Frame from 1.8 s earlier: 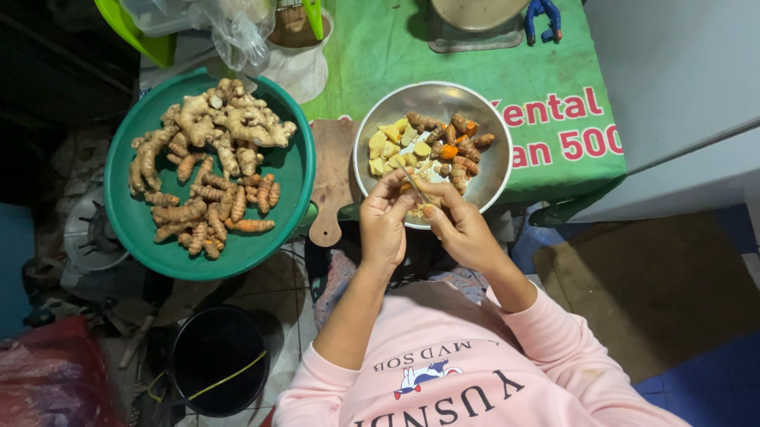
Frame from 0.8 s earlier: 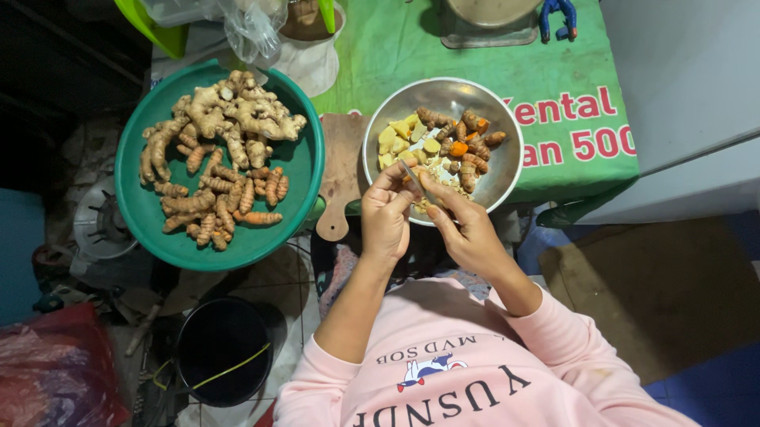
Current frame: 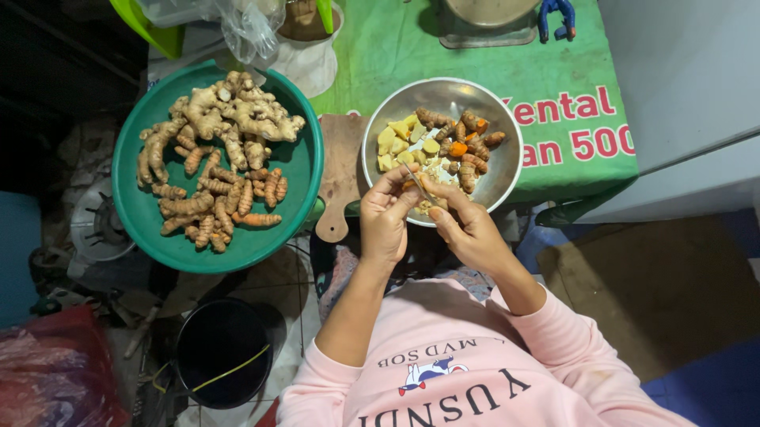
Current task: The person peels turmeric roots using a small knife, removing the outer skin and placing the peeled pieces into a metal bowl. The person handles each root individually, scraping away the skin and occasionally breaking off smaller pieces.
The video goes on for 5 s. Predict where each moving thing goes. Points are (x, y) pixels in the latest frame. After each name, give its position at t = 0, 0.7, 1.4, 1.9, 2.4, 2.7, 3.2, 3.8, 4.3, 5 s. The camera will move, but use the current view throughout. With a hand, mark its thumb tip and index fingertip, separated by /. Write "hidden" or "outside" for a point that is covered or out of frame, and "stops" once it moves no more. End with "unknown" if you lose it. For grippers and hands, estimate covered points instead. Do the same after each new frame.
small orange turmeric piece: (408, 185) (416, 188) (421, 181) (418, 180) (416, 177) (415, 177) (414, 184) (424, 193) (424, 186) (420, 186)
small knife: (430, 198) (433, 199) (461, 199) (457, 214) (431, 201) (429, 201) (430, 197) (435, 197) (446, 193) (452, 195)
right hand: (432, 212)/(423, 182) (435, 197)/(431, 186) (463, 172)/(453, 172) (454, 190)/(445, 164) (435, 215)/(431, 176) (433, 215)/(426, 181) (434, 209)/(427, 181) (441, 212)/(433, 184) (459, 191)/(443, 178) (453, 188)/(449, 165)

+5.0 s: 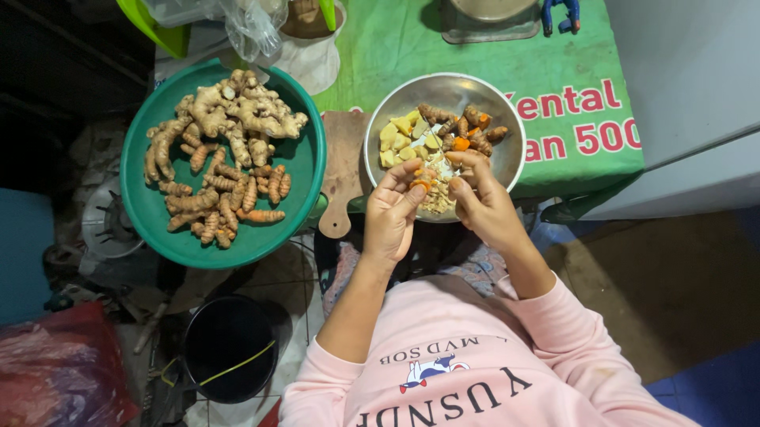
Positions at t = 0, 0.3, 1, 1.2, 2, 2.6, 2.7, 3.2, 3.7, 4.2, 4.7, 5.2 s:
small knife: (452, 190) (434, 198) (434, 199) (436, 202) (444, 201) (433, 201) (433, 201) (436, 203) (450, 190) (463, 179) (450, 190) (434, 202)
right hand: (454, 183)/(450, 160) (441, 213)/(434, 175) (437, 209)/(427, 182) (441, 217)/(434, 178) (449, 198)/(438, 182) (440, 219)/(433, 179) (439, 218)/(433, 180) (442, 219)/(434, 181) (450, 206)/(441, 183) (469, 181)/(455, 189) (453, 194)/(446, 164) (443, 223)/(436, 185)

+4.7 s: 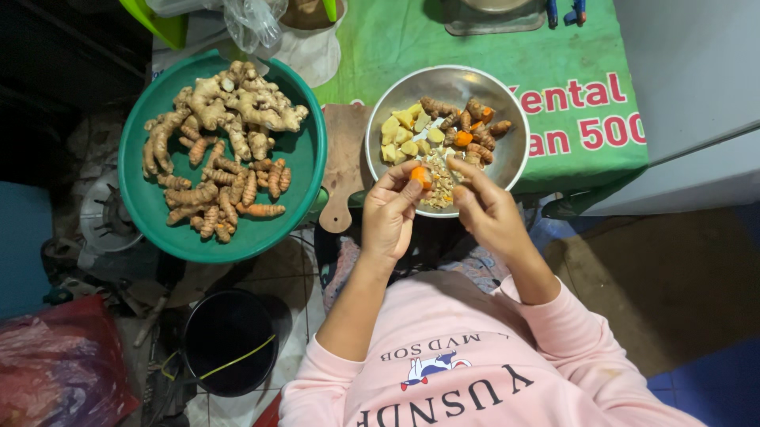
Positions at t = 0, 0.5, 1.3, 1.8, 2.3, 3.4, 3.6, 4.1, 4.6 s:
small knife: (453, 186) (437, 199) (438, 192) (436, 196) (441, 200) (457, 191) (459, 190) (469, 181) (457, 185)
right hand: (456, 191)/(449, 159) (446, 220)/(439, 181) (443, 209)/(439, 186) (441, 212)/(436, 187) (449, 218)/(446, 174) (450, 201)/(441, 183) (469, 180)/(452, 177) (479, 171)/(465, 174) (454, 195)/(448, 162)

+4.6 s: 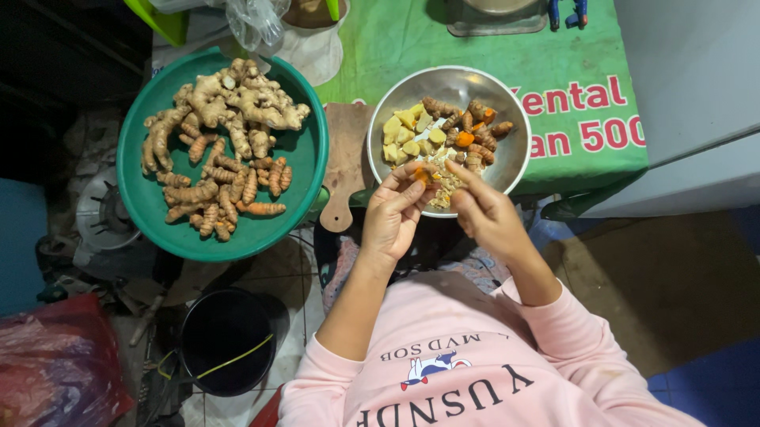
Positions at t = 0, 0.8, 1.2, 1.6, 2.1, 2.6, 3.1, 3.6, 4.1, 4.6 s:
small knife: (458, 185) (437, 192) (448, 191) (474, 186) (471, 188) (440, 194) (439, 195) (439, 188) (459, 187) (441, 191)
left hand: (417, 186)/(417, 169) (419, 192)/(414, 173) (420, 187)/(419, 173) (386, 167)/(425, 165) (413, 182)/(422, 169) (421, 189)/(417, 171) (421, 193)/(418, 175) (428, 190)/(420, 177) (418, 182)/(421, 163) (416, 183)/(416, 163)
right hand: (456, 195)/(449, 162) (439, 206)/(439, 177) (457, 189)/(446, 188) (483, 170)/(465, 189) (475, 177)/(462, 170) (445, 207)/(443, 167) (440, 210)/(437, 174) (443, 206)/(439, 176) (464, 185)/(455, 157) (443, 206)/(438, 170)

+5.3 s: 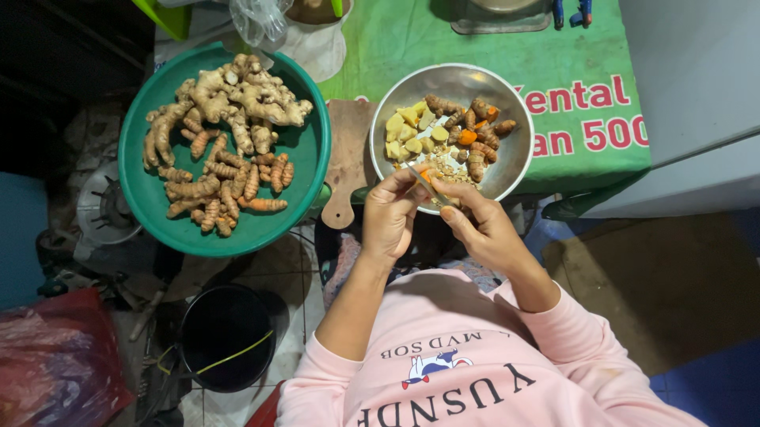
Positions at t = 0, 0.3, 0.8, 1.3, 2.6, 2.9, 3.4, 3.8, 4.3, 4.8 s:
small knife: (439, 199) (440, 195) (436, 194) (441, 195) (469, 182) (461, 187) (445, 198) (446, 203) (436, 191) (436, 191)
right hand: (444, 213)/(434, 185) (447, 203)/(437, 180) (440, 206)/(432, 174) (446, 209)/(437, 170) (470, 172)/(470, 169) (458, 191)/(452, 159) (444, 213)/(436, 177) (450, 220)/(439, 181) (440, 206)/(437, 174) (439, 206)/(437, 174)

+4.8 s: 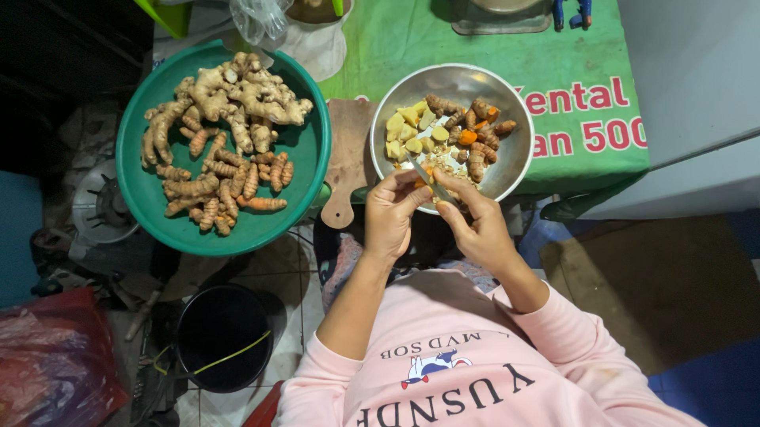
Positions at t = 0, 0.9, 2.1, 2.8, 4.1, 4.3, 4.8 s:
small orange turmeric piece: (424, 180) (424, 176) (418, 171) (420, 174) (415, 172) (401, 166) (384, 164)
small knife: (437, 190) (470, 199) (431, 194) (435, 190) (450, 187) (425, 186) (400, 194)
left hand: (427, 191)/(422, 173) (415, 183)/(419, 164) (414, 185)/(408, 169) (420, 187)/(413, 170) (403, 177)/(407, 160) (396, 176)/(396, 158) (380, 176)/(377, 159)
right hand: (440, 205)/(438, 173) (462, 172)/(460, 160) (438, 209)/(431, 182) (436, 206)/(434, 170) (447, 173)/(438, 151) (427, 196)/(421, 157) (405, 206)/(394, 169)

